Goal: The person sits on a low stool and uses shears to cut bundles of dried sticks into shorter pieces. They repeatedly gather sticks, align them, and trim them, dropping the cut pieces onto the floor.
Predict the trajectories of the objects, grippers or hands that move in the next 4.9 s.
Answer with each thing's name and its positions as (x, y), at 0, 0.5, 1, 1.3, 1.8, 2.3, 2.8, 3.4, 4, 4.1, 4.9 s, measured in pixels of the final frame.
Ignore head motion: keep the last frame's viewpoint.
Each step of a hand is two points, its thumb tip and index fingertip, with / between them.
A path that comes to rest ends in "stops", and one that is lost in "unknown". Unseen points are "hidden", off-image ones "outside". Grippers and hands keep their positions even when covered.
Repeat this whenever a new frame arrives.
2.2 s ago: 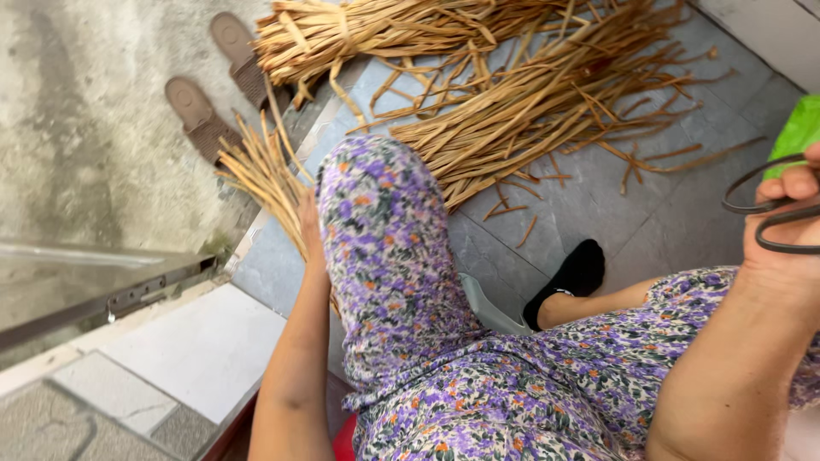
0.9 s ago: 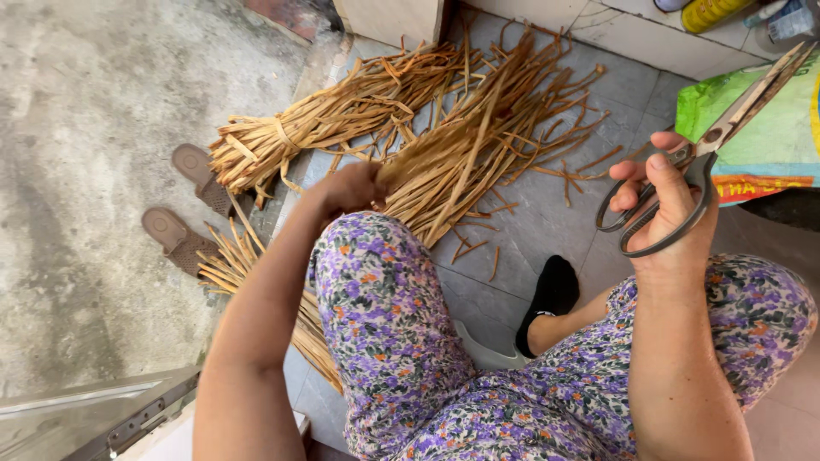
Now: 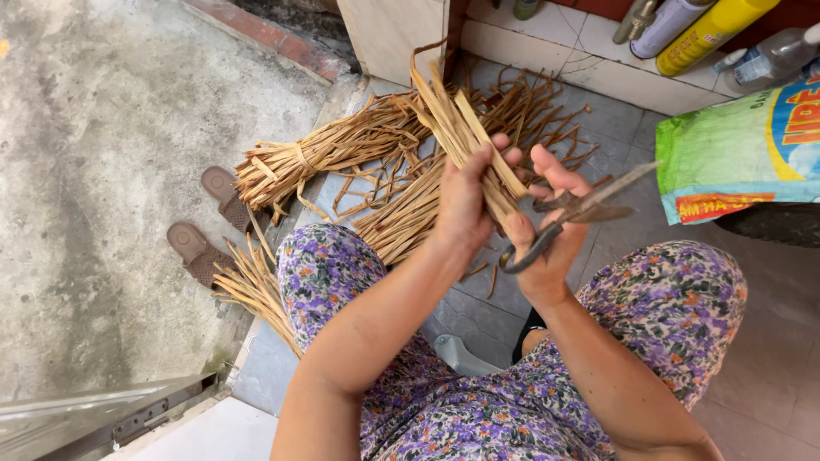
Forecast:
large metal shears: (570, 213) (644, 160) (578, 186) (671, 155) (717, 175) (598, 198) (552, 200) (559, 203) (559, 203) (560, 208) (616, 204)
bunch of dried sticks: (468, 147) (469, 153) (467, 151) (517, 170) (495, 201) (470, 175) (441, 164) (441, 173) (449, 178) (449, 178) (459, 205)
left hand: (483, 148)/(488, 140) (501, 154)/(518, 150) (504, 155)/(525, 155) (534, 190)/(529, 209) (524, 195)/(525, 206) (486, 172)/(498, 167) (471, 168)/(468, 155) (475, 187)/(465, 145) (482, 200)/(480, 163) (482, 198)/(478, 162) (481, 226)/(474, 192)
right hand: (512, 214)/(551, 174) (594, 162)/(606, 143) (505, 208)/(556, 172) (581, 179)/(616, 154) (625, 176)/(675, 150) (545, 209)/(575, 174) (521, 230)/(543, 187) (525, 226)/(546, 191) (525, 228)/(547, 195) (525, 231)/(544, 206) (574, 213)/(590, 169)

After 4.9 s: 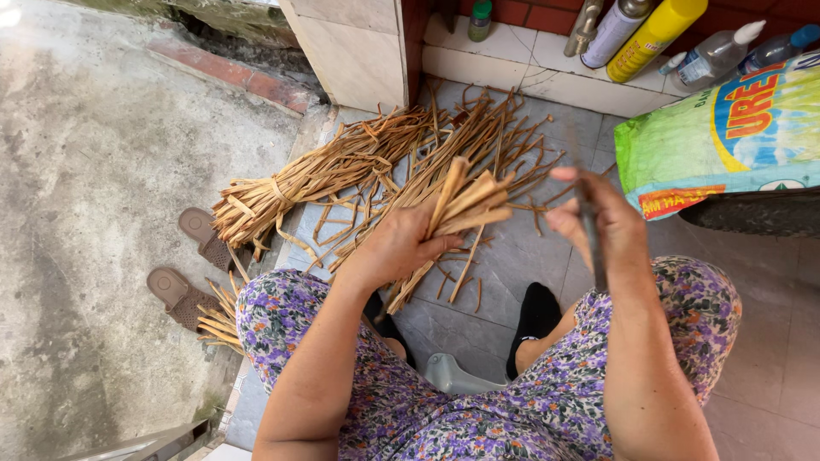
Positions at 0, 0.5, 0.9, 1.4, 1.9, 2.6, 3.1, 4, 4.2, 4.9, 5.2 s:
large metal shears: (586, 207) (550, 176) (637, 149) (550, 214) (478, 290) (552, 188) (577, 183) (543, 206) (545, 208) (526, 218) (520, 214)
bunch of dried sticks: (436, 225) (463, 227) (501, 200) (415, 180) (385, 173) (476, 196) (469, 206) (458, 203) (456, 203) (428, 185) (423, 186)
left hand: (459, 244)/(449, 211) (485, 239)/(474, 220) (513, 237)/(498, 218) (387, 117)/(405, 120) (362, 112)/(387, 94) (485, 211)/(500, 199) (481, 212)/(495, 194) (469, 214)/(453, 208) (467, 211)/(455, 209) (449, 191)/(451, 160) (450, 192)/(454, 166)
right hand: (548, 220)/(557, 177) (506, 226)/(528, 162) (557, 174)/(592, 141) (495, 252)/(510, 221) (462, 318)/(462, 287) (525, 224)/(525, 198) (532, 198)/(544, 177) (515, 242)/(525, 200) (518, 238)/(528, 213) (503, 252)/(516, 216) (499, 251)/(516, 208)

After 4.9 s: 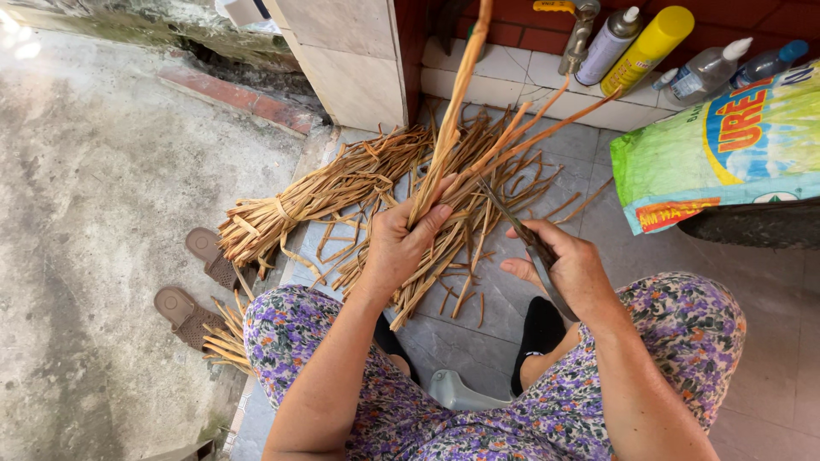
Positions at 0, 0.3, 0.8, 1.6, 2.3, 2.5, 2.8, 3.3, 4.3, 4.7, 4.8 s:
large metal shears: (525, 236) (519, 231) (517, 233) (540, 227) (544, 226) (546, 221) (566, 221) (595, 207) (475, 242) (467, 247) (480, 230)
bunch of dried sticks: (429, 205) (424, 206) (433, 210) (436, 211) (412, 207) (428, 214) (422, 208) (452, 249) (387, 197) stops
left hand: (450, 210)/(451, 181) (450, 211)/(454, 186) (459, 218)/(461, 192) (459, 222)/(462, 196) (439, 211)/(442, 190) (452, 222)/(457, 201) (449, 218)/(453, 199) (467, 264)/(471, 249) (403, 187)/(415, 171) (400, 189)/(412, 173) (404, 194)/(418, 177)
right hand: (504, 269)/(516, 234) (500, 268)/(515, 226) (497, 265)/(511, 231) (511, 258)/(528, 229) (515, 254)/(531, 220) (514, 253)/(530, 225) (531, 242)/(541, 223) (563, 233)/(570, 203) (472, 260)/(458, 251) (469, 264)/(450, 256) (477, 246)/(460, 235)

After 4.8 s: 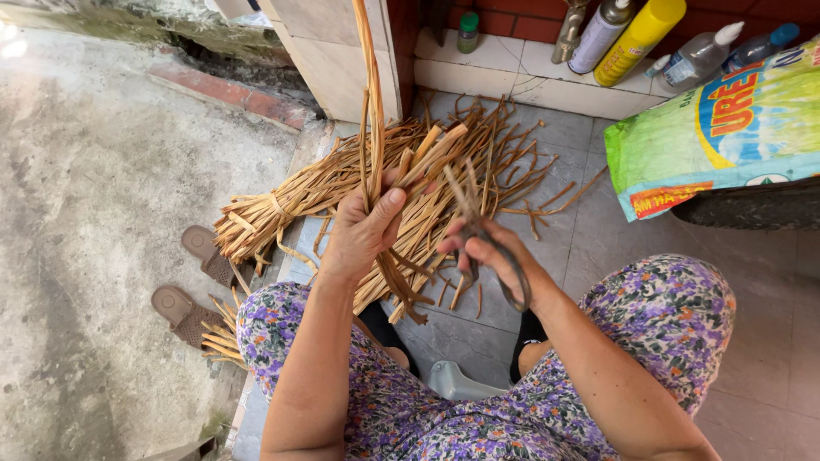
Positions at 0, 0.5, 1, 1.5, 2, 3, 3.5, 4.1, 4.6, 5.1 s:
large metal shears: (474, 227) (577, 193) (599, 187) (466, 223) (631, 149) (605, 197) (599, 195) (623, 188) (602, 171) (581, 167)
bunch of dried sticks: (382, 195) (380, 205) (376, 201) (422, 202) (562, 205) (215, 314) (299, 371) (275, 341) hidden hidden
left hand: (397, 192)/(411, 175) (399, 203)/(412, 189) (393, 192)/(405, 178) (424, 168)/(428, 150) (536, 272)/(528, 248) (202, 268)/(208, 272) (335, 392)/(324, 407) (327, 337)/(314, 344) (390, 265)/(389, 243) (394, 266)/(381, 249)
right hand: (471, 243)/(454, 232) (538, 211)/(557, 177) (559, 209)/(566, 190) (447, 259)/(458, 221) (590, 162)/(592, 157) (626, 165)/(604, 169) (617, 171)/(600, 176) (638, 174)/(621, 177) (587, 175)/(578, 175) (564, 176)/(556, 171)

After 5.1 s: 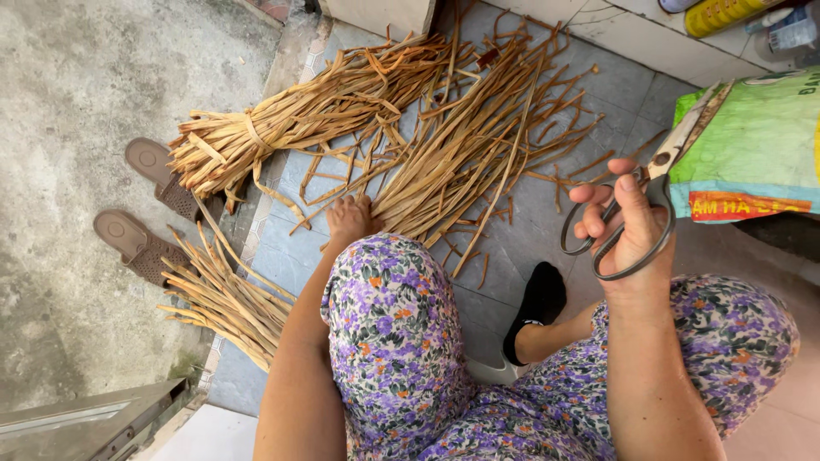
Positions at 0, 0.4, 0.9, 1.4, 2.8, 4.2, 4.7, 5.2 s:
large metal shears: (656, 169) (649, 163) (621, 174) (624, 217) (590, 187) (619, 200) (647, 213) (723, 202)
bunch of dried sticks: hidden (411, 162) (388, 134) (421, 130) (555, 172) (500, 170) (484, 156) (459, 144)
left hand: (383, 225)/(367, 203) (374, 197)/(365, 186) (383, 163)/(379, 147) (415, 96)/(424, 102) (551, 248)/(526, 178) (521, 166)/(528, 147) (474, 112)/(474, 91) (469, 114)/(474, 101)
right hand: (630, 177)/(618, 165) (622, 174)/(610, 161) (587, 182)/(585, 167) (574, 238)/(596, 190) (550, 201)/(560, 187) (567, 209)/(591, 174) (560, 212)/(594, 195) (633, 206)/(661, 174)

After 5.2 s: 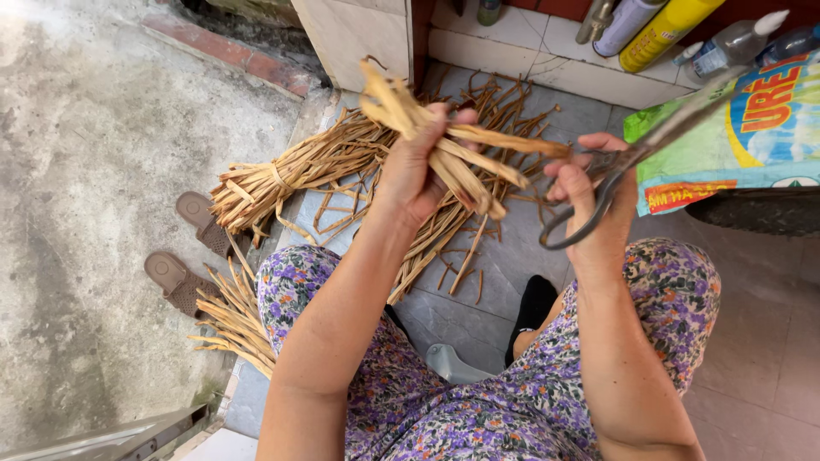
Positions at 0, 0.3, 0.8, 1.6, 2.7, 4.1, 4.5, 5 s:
large metal shears: (628, 159) (530, 193) (534, 180) (490, 194) (516, 180) (598, 169) (558, 173) (530, 186)
bunch of dried sticks: (433, 141) (405, 131) (429, 140) (400, 130) (398, 127) (427, 146) (425, 147) (436, 149)
left hand: (437, 116)/(442, 110) (392, 102)/(398, 96) (431, 118)/(436, 114) (381, 99)/(398, 96) (393, 100)/(406, 105) (444, 123)/(455, 132) (452, 129)/(462, 137) (471, 139)/(489, 148)
right hand: (563, 170)/(583, 146) (496, 218)/(515, 179) (500, 197)/(515, 177) (467, 219)/(498, 187) (481, 201)/(514, 167) (538, 195)/(589, 144) (499, 199)/(561, 137) (484, 203)/(520, 171)

